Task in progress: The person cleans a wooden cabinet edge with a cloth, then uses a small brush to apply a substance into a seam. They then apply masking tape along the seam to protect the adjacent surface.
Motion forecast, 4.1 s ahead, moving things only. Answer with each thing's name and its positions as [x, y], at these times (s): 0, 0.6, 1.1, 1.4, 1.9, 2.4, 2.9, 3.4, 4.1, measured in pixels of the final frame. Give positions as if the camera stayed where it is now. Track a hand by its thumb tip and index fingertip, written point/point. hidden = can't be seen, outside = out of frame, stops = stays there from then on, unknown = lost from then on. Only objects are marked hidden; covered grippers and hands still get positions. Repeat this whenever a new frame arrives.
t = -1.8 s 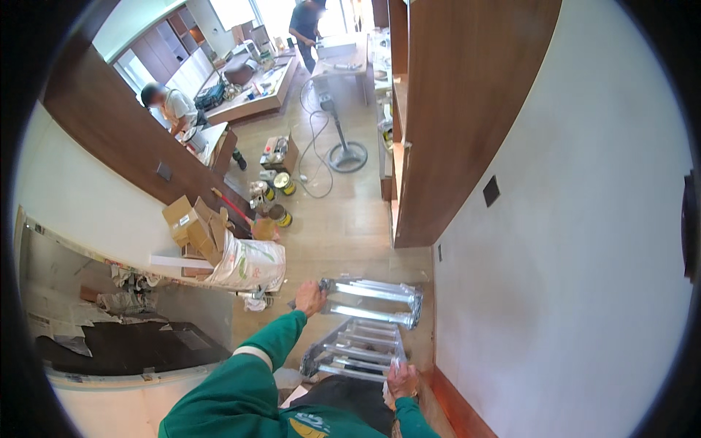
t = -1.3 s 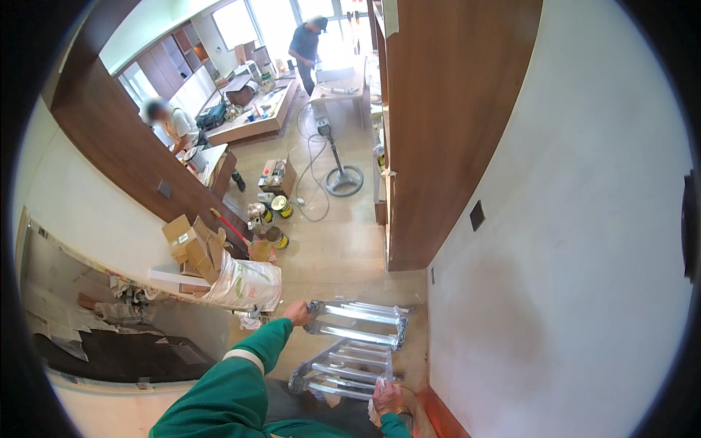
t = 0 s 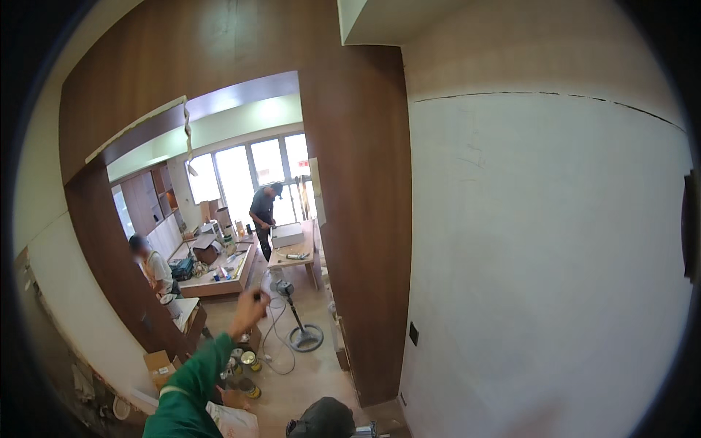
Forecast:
crumpled white cloth: hidden [434, 367] [410, 114] [396, 111] [399, 104] [394, 107] [392, 103] [376, 106] [371, 114]
small black scraper: [257, 296] [290, 138] [301, 146] [297, 154] stops
left hand: [266, 296]/[267, 300] [300, 134]/[303, 135] [318, 140]/[311, 146] [314, 149]/[309, 151] stops
right hand: [371, 433]/[378, 425] [432, 349]/[433, 352] [409, 83]/[415, 81] [402, 81]/[407, 79] [405, 80]/[407, 74] [401, 78]/[406, 77] [403, 76]/[408, 73] [385, 86]/[386, 77] [379, 89]/[383, 88]

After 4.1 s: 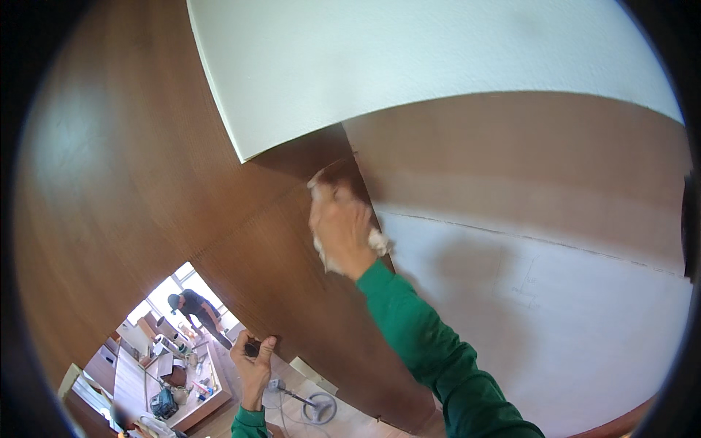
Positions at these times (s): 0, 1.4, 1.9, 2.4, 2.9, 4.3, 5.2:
crumpled white cloth: [326, 245] [325, 237] [325, 242] [354, 224] [322, 247] [353, 224] [368, 225]
right hand: [319, 198]/[324, 191] [327, 191]/[321, 181] [325, 185]/[320, 174] [341, 176]/[339, 169] [310, 196]/[313, 185] [360, 169]/[363, 170] [358, 171]/[360, 167]

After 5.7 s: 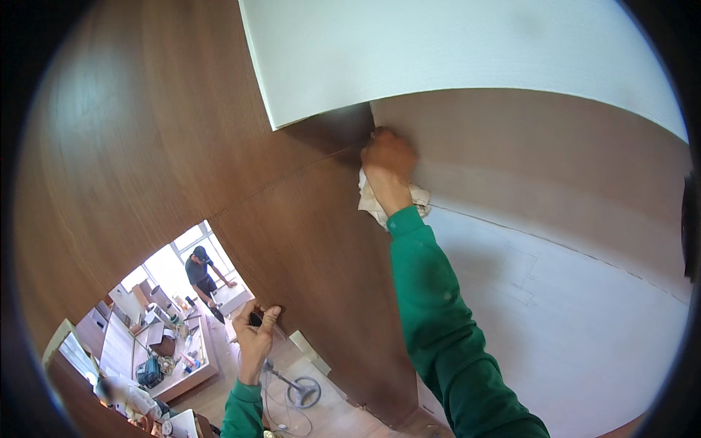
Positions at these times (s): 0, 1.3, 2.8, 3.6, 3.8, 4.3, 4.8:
crumpled white cloth: [372, 199] [361, 213] [391, 231] [427, 404] [415, 409] [396, 407] [377, 416]
small black scraper: [255, 319] [257, 323] [256, 320] [309, 389] [351, 414] [360, 419] [338, 421]
left hand: [277, 308]/[270, 306] [280, 309]/[272, 310] [277, 307]/[268, 309] [322, 384]/[326, 381] [372, 412]/[372, 410] [382, 424]/[379, 415] [356, 424]/[353, 412]
right hand: [369, 147]/[374, 141] [340, 162]/[341, 158] [391, 183]/[392, 179] [427, 369]/[424, 369] [414, 376]/[409, 375] [413, 375]/[406, 369] [388, 395]/[378, 390]

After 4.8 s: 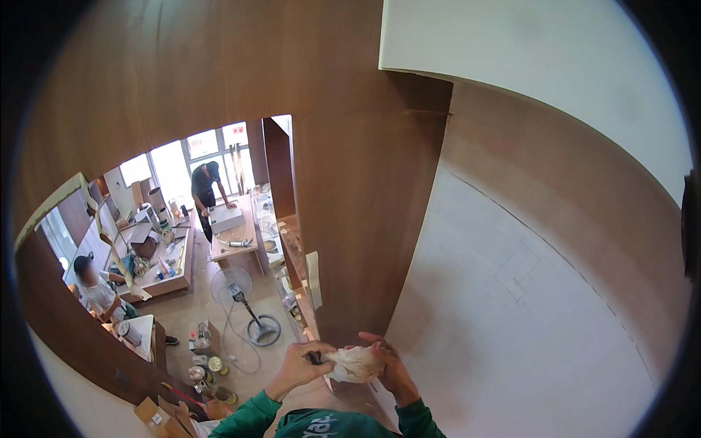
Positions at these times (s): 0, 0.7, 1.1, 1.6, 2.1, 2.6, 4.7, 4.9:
crumpled white cloth: [354, 364] [372, 373] [370, 373] [336, 380] [303, 380] [285, 386] [297, 356] [282, 359]
small black scraper: [315, 357] [299, 350] [317, 346] [327, 343] [305, 349] [282, 358] hidden hidden
left hand: [332, 366]/[333, 353] [304, 349]/[306, 343] [307, 345]/[309, 337] [322, 354]/[321, 341] [289, 359]/[290, 347] [268, 366]/[270, 356] [295, 344]/[304, 350] [278, 348]/[288, 352]
right hand: [373, 345]/[362, 338] [385, 346]/[379, 353] [384, 344]/[379, 349] [326, 360]/[330, 353] [352, 306]/[361, 292] [401, 153]/[429, 129] unknown

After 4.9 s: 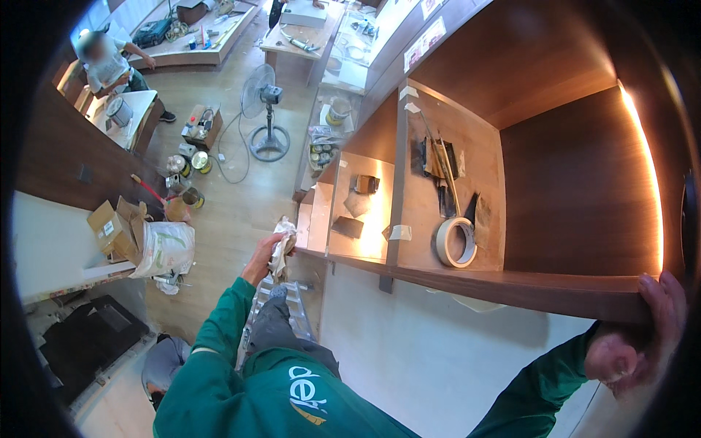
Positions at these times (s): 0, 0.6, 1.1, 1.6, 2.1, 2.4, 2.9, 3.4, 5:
crumpled white cloth: [282, 247] [296, 265] [264, 269] [256, 284] [340, 231] [376, 168] [389, 148] [390, 146] [394, 153]
thin brush with light bamboo handle: [450, 175] [450, 175] [450, 175] [450, 175] [450, 175] hidden hidden hidden [482, 151]
left hand: [284, 233]/[293, 240] [295, 244]/[299, 241] [258, 244]/[268, 244] [258, 272]/[258, 257] [365, 194]/[361, 180] [442, 191]/[447, 183] [449, 191]/[447, 189] [444, 186]/[441, 185] [458, 175]/[473, 172]
right hand: [630, 362]/[657, 281] [619, 312]/[643, 272] [619, 280]/[647, 255] [626, 271]/[653, 256] [625, 269]/[652, 253] [620, 273]/[645, 256] [622, 269]/[648, 263] [617, 263]/[645, 259] [624, 270]/[653, 259]

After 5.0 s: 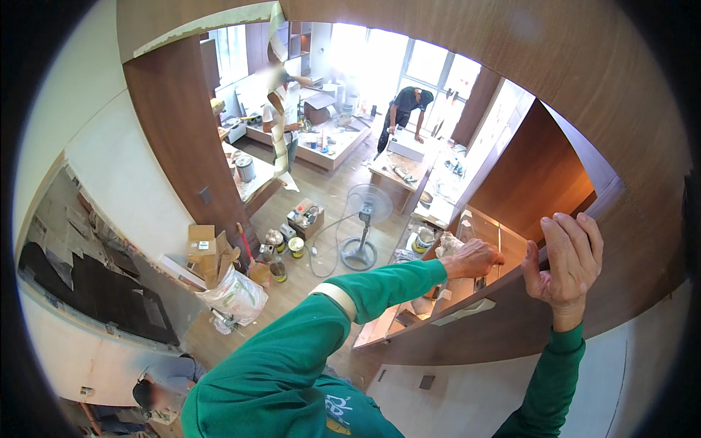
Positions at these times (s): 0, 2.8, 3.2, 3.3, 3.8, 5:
crumpled white cloth: [449, 247] [404, 312] [366, 306] [358, 310] [444, 244] [442, 226]
thin brush with light bamboo handle: [499, 241] [426, 290] stops
left hand: [489, 264]/[500, 263] [416, 297]/[415, 296] [379, 284]/[379, 288] [378, 288]/[381, 289] [472, 237]/[471, 229] [482, 201]/[478, 208]

